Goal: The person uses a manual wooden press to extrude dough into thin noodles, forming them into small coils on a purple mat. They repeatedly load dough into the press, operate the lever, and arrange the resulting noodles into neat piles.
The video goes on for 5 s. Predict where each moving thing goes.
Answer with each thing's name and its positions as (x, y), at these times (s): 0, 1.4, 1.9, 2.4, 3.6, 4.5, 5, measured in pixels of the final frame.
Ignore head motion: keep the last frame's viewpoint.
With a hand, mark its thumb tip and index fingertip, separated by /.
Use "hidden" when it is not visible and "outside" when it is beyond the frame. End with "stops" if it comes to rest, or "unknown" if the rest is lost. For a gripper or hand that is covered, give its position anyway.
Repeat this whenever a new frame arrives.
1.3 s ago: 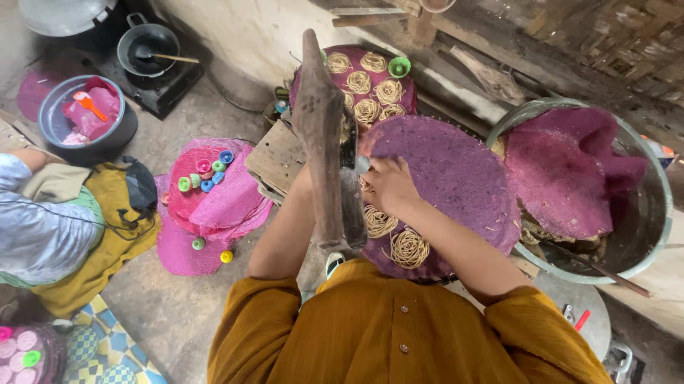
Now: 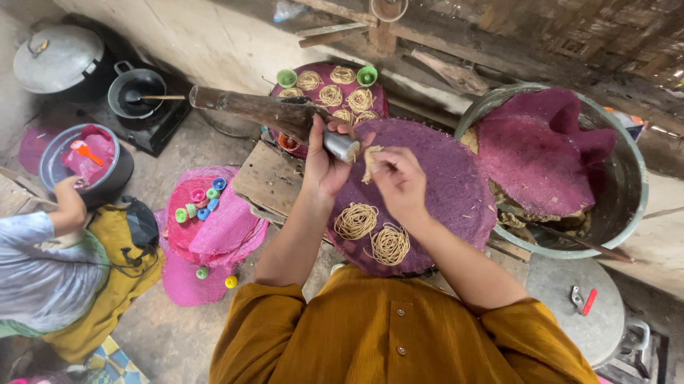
wooden press half with metal barrel: (305, 115) (280, 139) (300, 135) (369, 160) (363, 160) (362, 178) (363, 166)
wooden press half with plunger: (273, 107) (238, 128) (263, 118) (387, 142) (378, 145) (384, 167) (372, 158)
small scrap of dough: (371, 162) (389, 175) hidden hidden hidden hidden hidden
left hand: (312, 113)/(328, 124) (291, 135)/(301, 139) (324, 135)/(329, 138) (386, 171)/(379, 152) (274, 61)/(288, 36) (281, 87)/(300, 61) (267, 74)/(314, 54)
right hand: (370, 164)/(371, 154) (383, 178)/(379, 166) (419, 169)/(412, 167) (487, 200)/(474, 188) (429, 171)/(433, 196) (435, 199)/(440, 201) (416, 199)/(424, 176)

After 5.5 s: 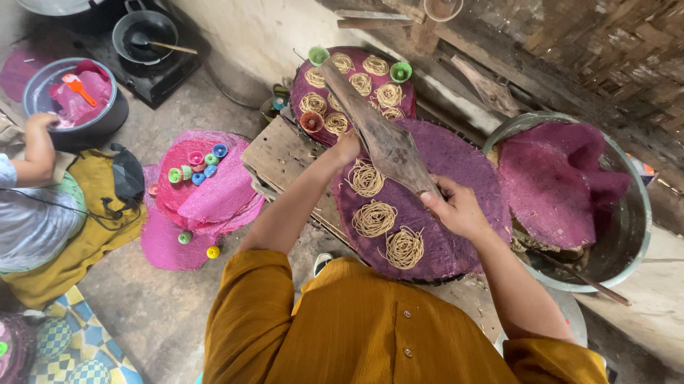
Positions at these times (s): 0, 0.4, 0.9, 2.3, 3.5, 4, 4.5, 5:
wooden press half with metal barrel: (385, 156) (396, 131) (282, 169) (353, 155) (397, 151) (397, 153) (405, 182) (403, 174)
wooden press half with plunger: (393, 149) (415, 127) (272, 158) (362, 143) (415, 138) (410, 143) (418, 177) (418, 169)
left hand: (372, 120)/(381, 125) (364, 134)/(355, 141) (305, 151)/(291, 130) (377, 168)/(376, 147) (300, 35)/(351, 16) (279, 28)/(336, 10) (309, 65)/(362, 57) (401, 150)/(411, 160)
right hand: (422, 193)/(426, 179) (430, 178)/(421, 171) (352, 175)/(379, 132) (492, 215)/(484, 198) (454, 173)/(452, 192) (454, 179)/(455, 182) (455, 211)/(452, 212) (449, 208)/(448, 207)

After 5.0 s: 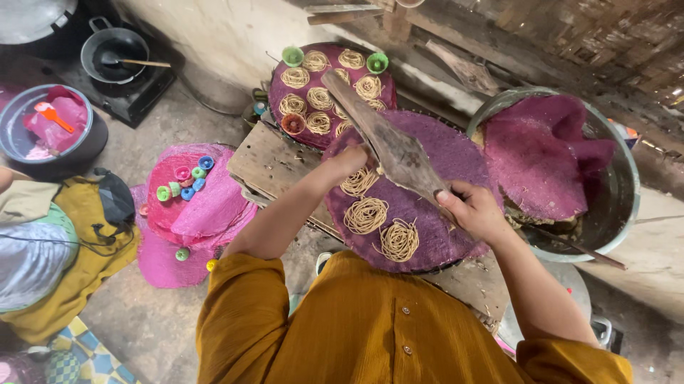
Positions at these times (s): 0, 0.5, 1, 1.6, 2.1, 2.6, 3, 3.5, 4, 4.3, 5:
wooden press half with metal barrel: (390, 165) (429, 140) (454, 144) (485, 153) (564, 236) (509, 196) (521, 197) (488, 175) (462, 177) (467, 188) (476, 193)
wooden press half with plunger: (404, 158) (442, 134) (474, 129) (504, 145) (672, 243) (650, 255) outside (552, 193) (538, 186) (539, 192) (542, 201)
long wooden spatula: (579, 249) (579, 249) (579, 249) (579, 249) (579, 249) (579, 249) (579, 249) (579, 249) (571, 247) (556, 252) (587, 252)
lump of yellow dough: hidden hidden hidden hidden hidden hidden hidden hidden (518, 238) (518, 238) (533, 230)
left hand: (385, 141)/(397, 150) (370, 156)/(356, 148) (462, 152)/(454, 123) (484, 165)/(469, 145) (533, 233)/(536, 225) (515, 201)/(531, 172) (527, 201)/(527, 184) (528, 194)/(542, 163) (497, 197)/(499, 171) (502, 209)/(504, 185) (507, 218)/(514, 192)
right hand: (439, 194)/(439, 193) (469, 181)/(461, 192) (516, 195)/(501, 188) (548, 185)/(555, 156) (611, 241)/(632, 225) outside outside (547, 224)/(558, 211) (557, 238)/(556, 242) (545, 254)/(539, 254) (567, 250)/(564, 254)

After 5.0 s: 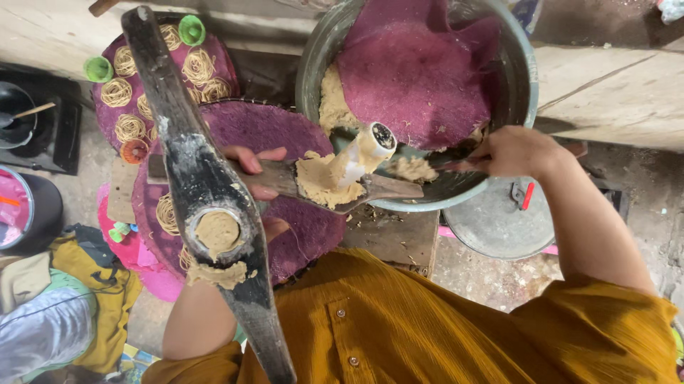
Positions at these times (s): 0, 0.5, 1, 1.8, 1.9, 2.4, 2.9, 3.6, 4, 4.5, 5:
wooden press half with metal barrel: (217, 224) (226, 237) (223, 237) (382, 167) (388, 163) (360, 125) (389, 117) (405, 127) (378, 119) (392, 128) (389, 117)
wooden press half with plunger: (331, 181) (331, 187) (324, 192) (371, 191) (368, 186) (380, 176) (394, 163) (393, 165) (380, 169) (386, 177) (411, 167)
long wooden spatula: (497, 160) (484, 156) (470, 171) (545, 121) (574, 106) (627, 72) (516, 94) (543, 90) (618, 70) (527, 119) (449, 124)
lump of yellow dough: (413, 169) (419, 170) (400, 177) (419, 194) (406, 200) (354, 125) (387, 117) (405, 126) (377, 117) (396, 130) (388, 114)
left hand: (295, 220)/(276, 195) (300, 232)/(277, 206) (295, 231)/(273, 208) (379, 178)/(374, 157) (377, 170)/(372, 155) (370, 127)/(368, 108) (393, 127)/(382, 111) (397, 133)/(387, 123) (377, 126)/(369, 112) (387, 140)/(372, 124) (390, 123)/(388, 106)
right hand: (471, 168)/(475, 169) (473, 164)/(472, 161) (448, 173)/(446, 171) (527, 160)/(503, 131) (509, 153)/(486, 126) (555, 100)/(564, 58) (450, 128)/(452, 109) (468, 128)/(470, 115) (547, 94)/(571, 71) (463, 149)/(464, 136) (455, 144)/(464, 129)

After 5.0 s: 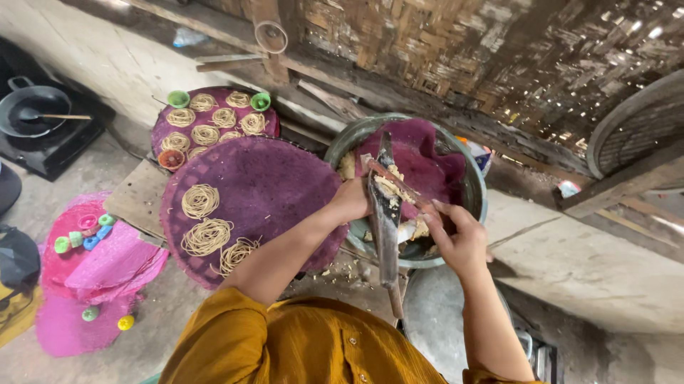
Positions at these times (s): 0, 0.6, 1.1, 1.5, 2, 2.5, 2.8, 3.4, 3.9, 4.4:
wooden press half with metal barrel: (384, 195) (387, 194) (372, 187) (369, 180) (330, 140) (321, 121) (347, 139) (272, 115) (151, 151) (156, 158)
wooden press half with plunger: (391, 237) (393, 233) (380, 225) (377, 226) (359, 221) (373, 188) (396, 161) (340, 124) (267, 152) (277, 163)
long wooden spatula: (425, 207) (430, 202) (429, 219) (434, 216) (429, 213) (433, 244) (428, 230) (448, 256) (444, 230) (444, 230)
lump of yellow dough: (388, 186) (393, 184) (379, 180) (371, 175) (332, 137) (324, 118) (348, 138) (272, 110) (145, 144) (152, 148)
left hand: (384, 199)/(385, 189) (385, 197)/(383, 188) (379, 184)/(378, 176) (385, 186)/(387, 178) (352, 171)/(369, 152) (354, 137)/(360, 113) (340, 112)/(363, 106) (265, 99)/(286, 79) (208, 150)/(191, 128) (204, 150)/(200, 133)
right hand: (428, 220)/(435, 212) (433, 215)/(441, 206) (425, 221)/(434, 213) (436, 217)/(442, 208) (422, 218)/(429, 207) (426, 247)/(438, 237) (418, 231)/(430, 228) (425, 237)/(438, 237) (380, 202)/(400, 167) (399, 208)/(392, 205)

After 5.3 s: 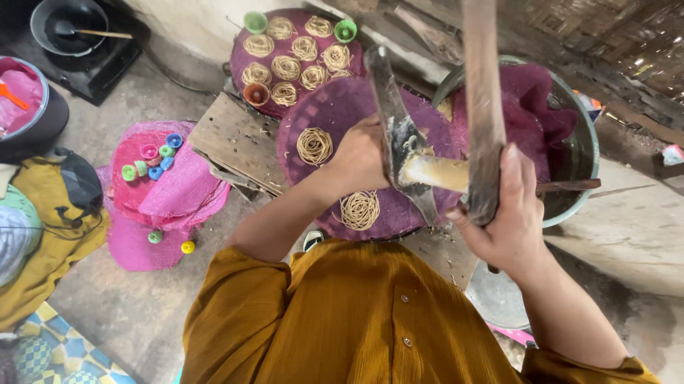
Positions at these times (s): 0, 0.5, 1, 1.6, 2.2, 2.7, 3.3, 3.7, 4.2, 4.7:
wooden press half with metal barrel: (402, 149) (421, 148) (458, 222) (434, 193) (435, 177) (432, 191) (422, 166) (385, 151) (388, 161) (386, 170)
wooden press half with plunger: (483, 149) (473, 158) (556, 209) (473, 185) (478, 184) (469, 203) (457, 168) (415, 143) (419, 159) (409, 166)
left hand: (417, 166)/(423, 139) (428, 173)/(430, 154) (448, 161)/(527, 42) (378, 56)/(406, 77) (365, 48)/(391, 72) (374, 76)/(397, 99) (349, 32)/(406, 30) (306, 26)/(355, 15) (298, 33)/(345, 22) (286, 47)/(333, 49)
right hand: (454, 210)/(517, 147) (473, 232)/(482, 163) (572, 286)/(473, 246) (512, 235)/(477, 233) (513, 253)/(491, 236) (497, 266)/(479, 242) (493, 221)/(462, 218) (450, 186)/(433, 206) (457, 200)/(449, 201) (444, 209)/(441, 212)

